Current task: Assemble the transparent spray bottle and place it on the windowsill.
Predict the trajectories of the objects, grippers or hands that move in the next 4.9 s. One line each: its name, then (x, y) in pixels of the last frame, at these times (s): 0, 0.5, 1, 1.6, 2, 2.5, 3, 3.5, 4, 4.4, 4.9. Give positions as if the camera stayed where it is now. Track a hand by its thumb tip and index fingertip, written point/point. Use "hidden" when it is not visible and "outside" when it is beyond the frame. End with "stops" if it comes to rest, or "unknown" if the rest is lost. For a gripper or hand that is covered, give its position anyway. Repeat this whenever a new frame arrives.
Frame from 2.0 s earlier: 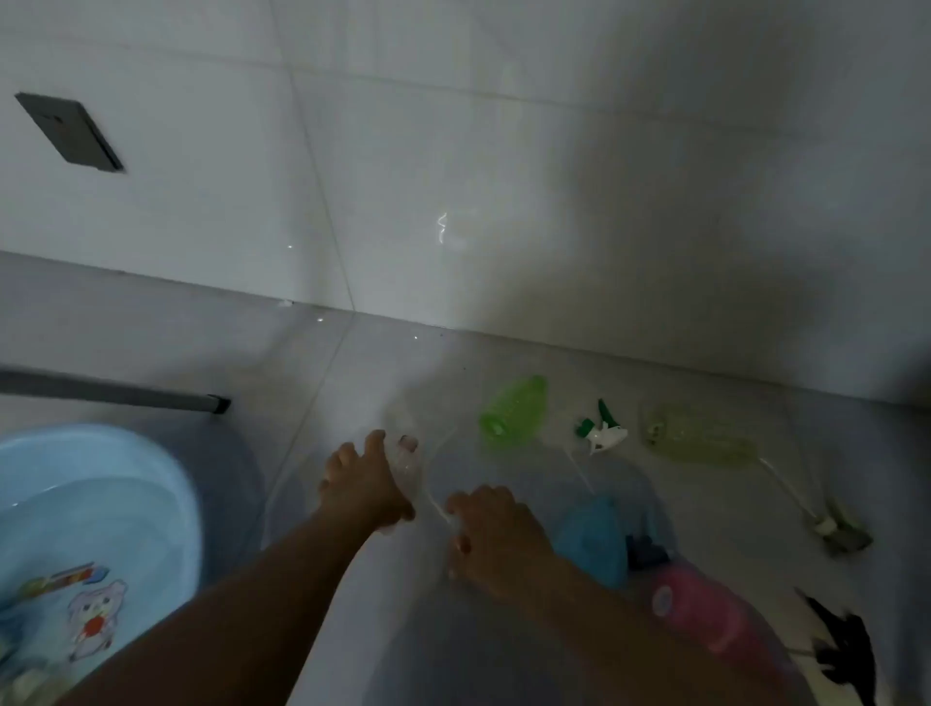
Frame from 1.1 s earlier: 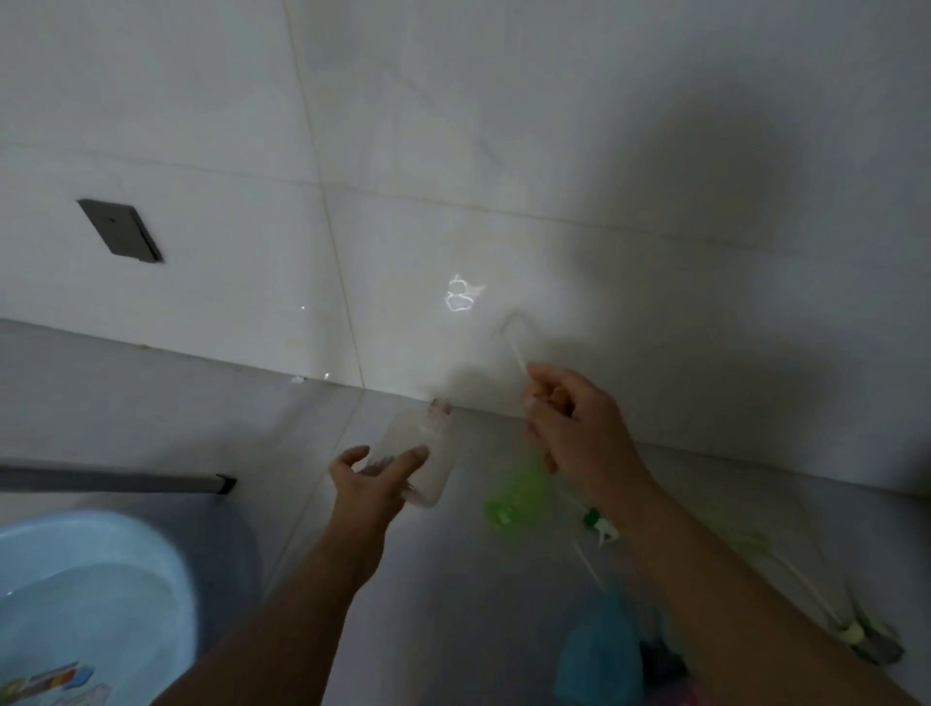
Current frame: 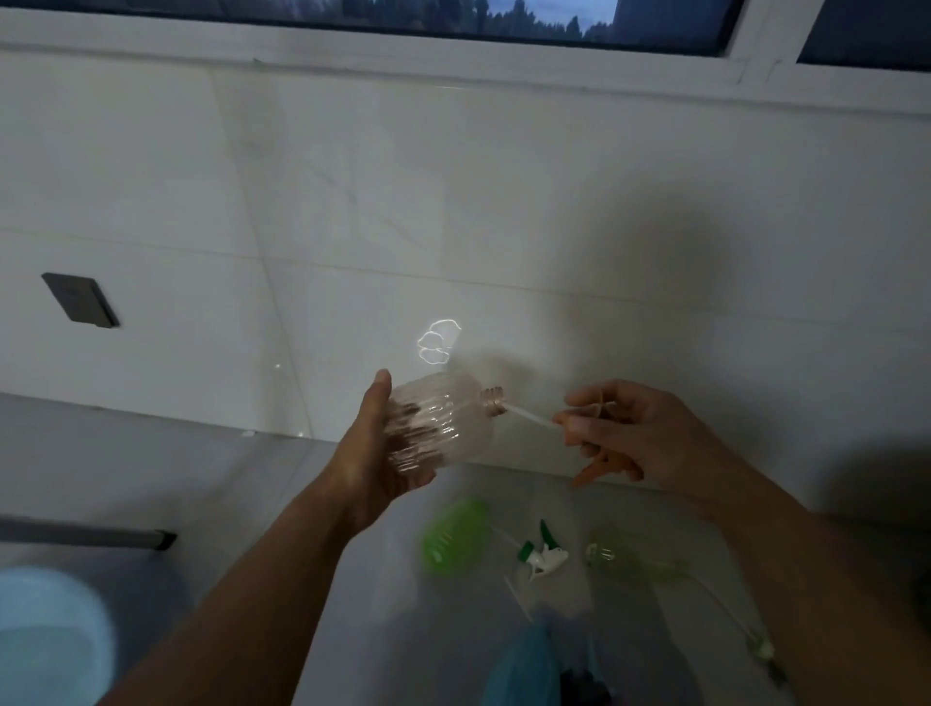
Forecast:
transparent ribbed bottle: (439, 421) (479, 427) (521, 402) (524, 404) (526, 409) (510, 409) (525, 396) (554, 162) (520, 21) (510, 30) (511, 24)
orange spray head: (599, 440) (592, 418) (629, 417) (644, 444) (642, 450) (637, 460) (630, 387) outside outside outside outside
left hand: (391, 374)/(436, 410) (449, 358)/(480, 422) (494, 367)/(494, 353) (515, 396)/(503, 358) (521, 398)/(502, 353) (501, 420)/(486, 352) (548, 458)/(516, 348) (557, 141)/(532, 135) (502, 28)/outside (495, 53)/(493, 21) (511, 33)/outside
right hand: (575, 425)/(571, 407) (567, 449)/(557, 403) (592, 367)/(583, 397) (588, 408)/(585, 412) (594, 401)/(587, 421) (581, 427)/(569, 436) (627, 330)/(584, 395) (546, 199)/(599, 98) (508, 41)/outside (503, 51)/outside (510, 36)/outside

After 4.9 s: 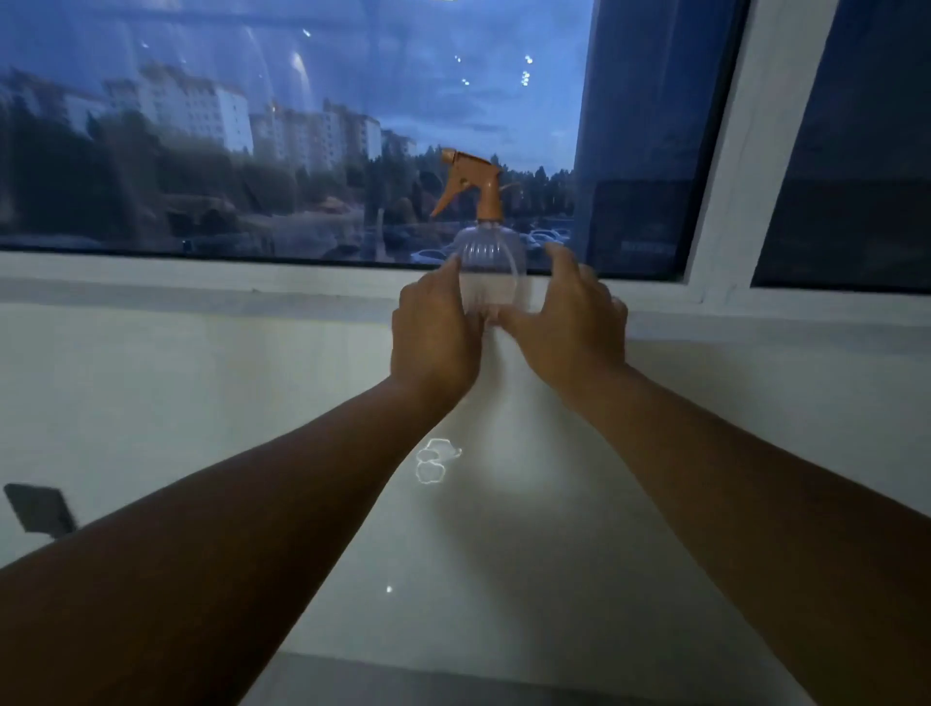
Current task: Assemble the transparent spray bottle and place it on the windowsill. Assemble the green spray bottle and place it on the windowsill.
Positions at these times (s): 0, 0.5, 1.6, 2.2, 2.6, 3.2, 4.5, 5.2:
green ribbed bottle: outside outside outside outside (385, 678) (460, 669) (552, 674) (573, 659)
white and green spray head: outside outside outside outside (570, 671) (573, 647) (704, 643) (713, 586)
left hand: (487, 299)/(480, 266) (522, 513)/(507, 452) outside outside (348, 661)/(364, 655) (404, 627)/(420, 640) outside/(498, 624) outside/(523, 652)
right hand: (487, 302)/(550, 240) (525, 465)/(547, 418) outside outside (552, 688)/(554, 666) (537, 701)/(531, 643) (644, 633)/(673, 576) (663, 608)/(668, 582)

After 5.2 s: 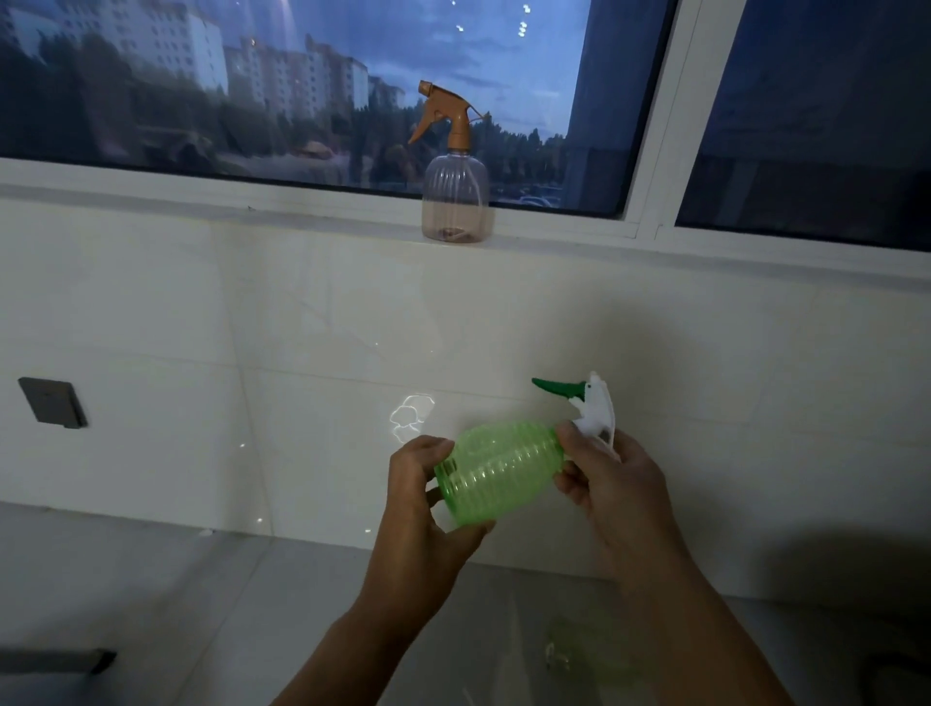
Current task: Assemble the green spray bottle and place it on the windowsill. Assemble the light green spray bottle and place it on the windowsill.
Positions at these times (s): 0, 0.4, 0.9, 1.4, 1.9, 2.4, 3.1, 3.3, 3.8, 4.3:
green ribbed bottle: (498, 470) (525, 379) (564, 207) (554, 203) stops
white and green spray head: (591, 405) (576, 274) (587, 96) (561, 109) stops
light green translucent bottle: (589, 654) (589, 654) (589, 654) (589, 654) (589, 654) (589, 654) (589, 654) (589, 654) (604, 691) (563, 598)
gray and light green spray head: outside outside outside outside outside outside outside outside (710, 700) (658, 568)
left hand: (496, 524)/(458, 444) (547, 445)/(490, 378) (544, 253)/(569, 214) (553, 246)/(551, 216) (565, 233)/(578, 206) (577, 454)/(579, 406) (586, 653)/(585, 579) (590, 683)/(591, 600) outside/(586, 638) (561, 584)/(545, 572)
right hand: (560, 426)/(570, 421) (499, 377)/(555, 346) (545, 229)/(588, 163) (545, 221)/(572, 164) (580, 207)/(641, 164) (627, 422)/(636, 402) outside outside (677, 694)/outside (633, 580)/(640, 571)

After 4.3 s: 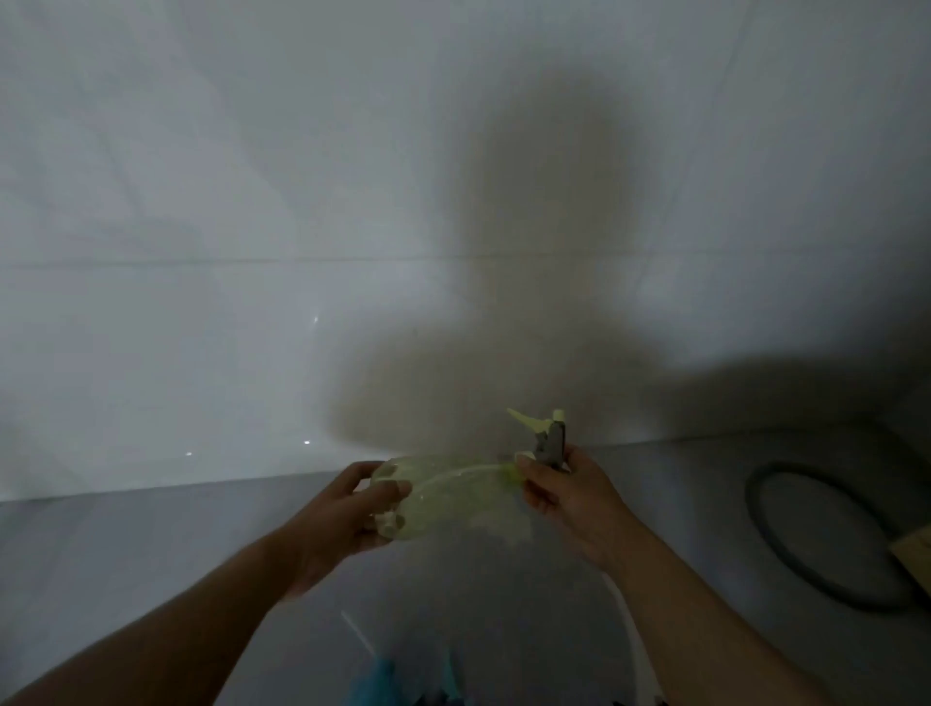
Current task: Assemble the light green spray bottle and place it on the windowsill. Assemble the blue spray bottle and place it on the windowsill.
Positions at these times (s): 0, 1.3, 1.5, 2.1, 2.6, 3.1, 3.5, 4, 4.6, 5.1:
light green translucent bottle: (441, 496) (233, 376) (212, 376) (208, 350) (248, 356) (394, 160) outside outside outside outside
gray and light green spray head: (547, 441) (245, 286) (291, 250) (268, 152) (330, 107) outside outside outside outside outside
left hand: (417, 493)/(408, 477) (56, 420)/(54, 294) (80, 476)/outside (90, 469)/outside (173, 494)/(42, 335) (406, 284)/(235, 125) outside outside outside (442, 69)/outside
right hand: (516, 462)/(527, 448) (332, 295)/(357, 347) (349, 261)/(351, 342) (293, 257)/(317, 276) (320, 211)/(333, 251) (235, 128)/(407, 78) outside outside outside outside

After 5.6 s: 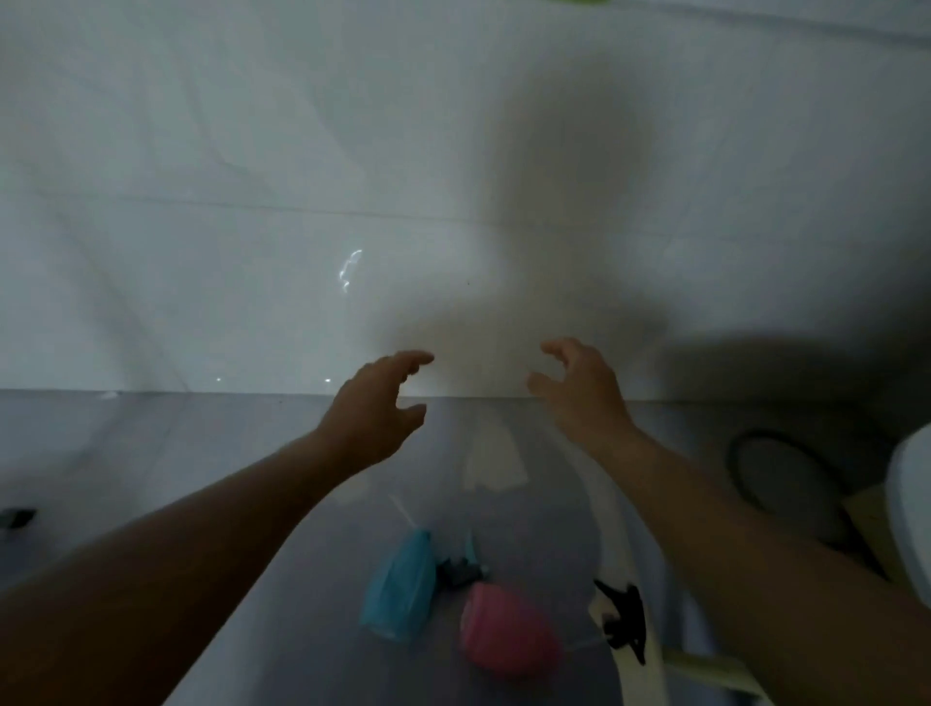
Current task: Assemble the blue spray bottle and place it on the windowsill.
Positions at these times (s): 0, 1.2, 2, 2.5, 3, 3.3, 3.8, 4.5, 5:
blue bottle: (400, 587) (342, 526) (299, 462) (279, 456) (296, 412) (280, 388) (277, 362) (319, 359) (338, 369)
gray and blue spray head: (461, 569) (433, 547) (426, 421) (438, 409) (375, 380) (359, 355) (384, 395) (429, 397) (438, 402)
left hand: (425, 410)/(427, 354) (363, 552)/(324, 502) (273, 438)/(297, 448) (255, 431)/(283, 445) (282, 367)/(311, 394) (270, 332)/(303, 368) (288, 354)/(276, 306) (305, 358)/(305, 294) (330, 408)/(336, 309)
right hand: (528, 380)/(541, 352) (430, 569)/(441, 533) (437, 397)/(424, 406) (445, 390)/(433, 408) (382, 380)/(386, 378) (379, 369)/(376, 353) (389, 343)/(399, 383) (424, 354)/(423, 386) (425, 374)/(432, 406)

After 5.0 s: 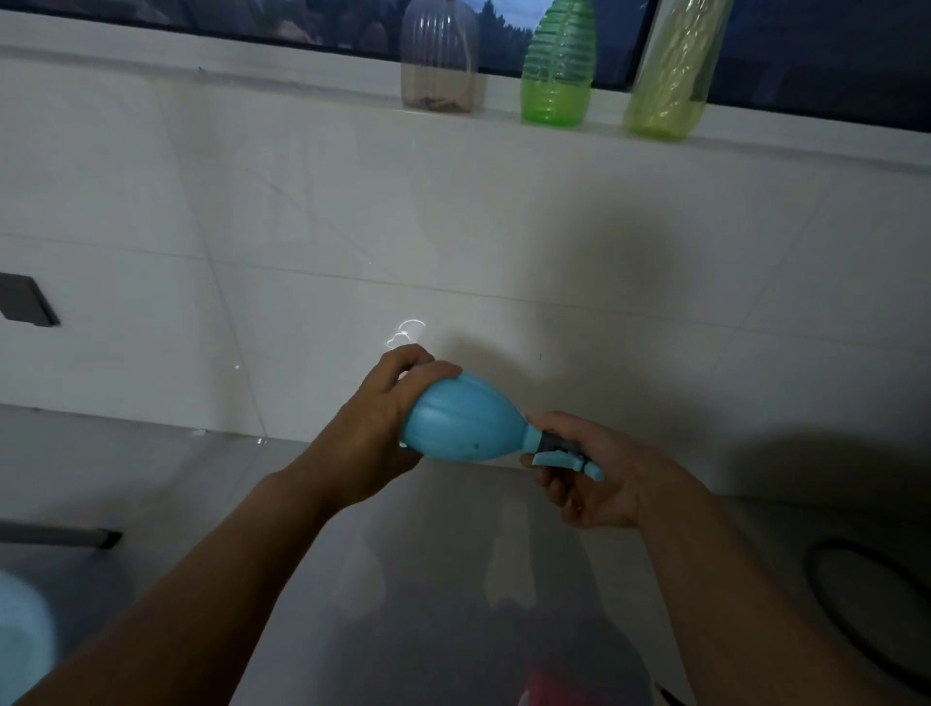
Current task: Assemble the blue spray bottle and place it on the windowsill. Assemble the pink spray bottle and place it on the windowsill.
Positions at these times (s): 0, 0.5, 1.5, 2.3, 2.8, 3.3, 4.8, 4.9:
blue bottle: (461, 418) (446, 420) (575, 302) (808, 71) (809, 64) (820, 65) hidden hidden
gray and blue spray head: (561, 453) (543, 393) (618, 166) outside outside outside hidden hidden
pink bottle: (554, 690) hidden hidden hidden hidden hidden outside outside
left hand: (431, 456)/(452, 368) (441, 477)/(425, 384) (562, 376)/(522, 287) (773, 150)/(785, 101) (782, 141)/(784, 116) (745, 194)/(740, 124) outside/(570, 678) outside/(566, 663)
right hand: (522, 433)/(523, 464) (546, 407)/(530, 366) (542, 329)/(603, 271) (747, 108)/(829, 59) (747, 103)/(831, 64) (791, 127)/(867, 97) outside/(667, 704) outside/(645, 682)

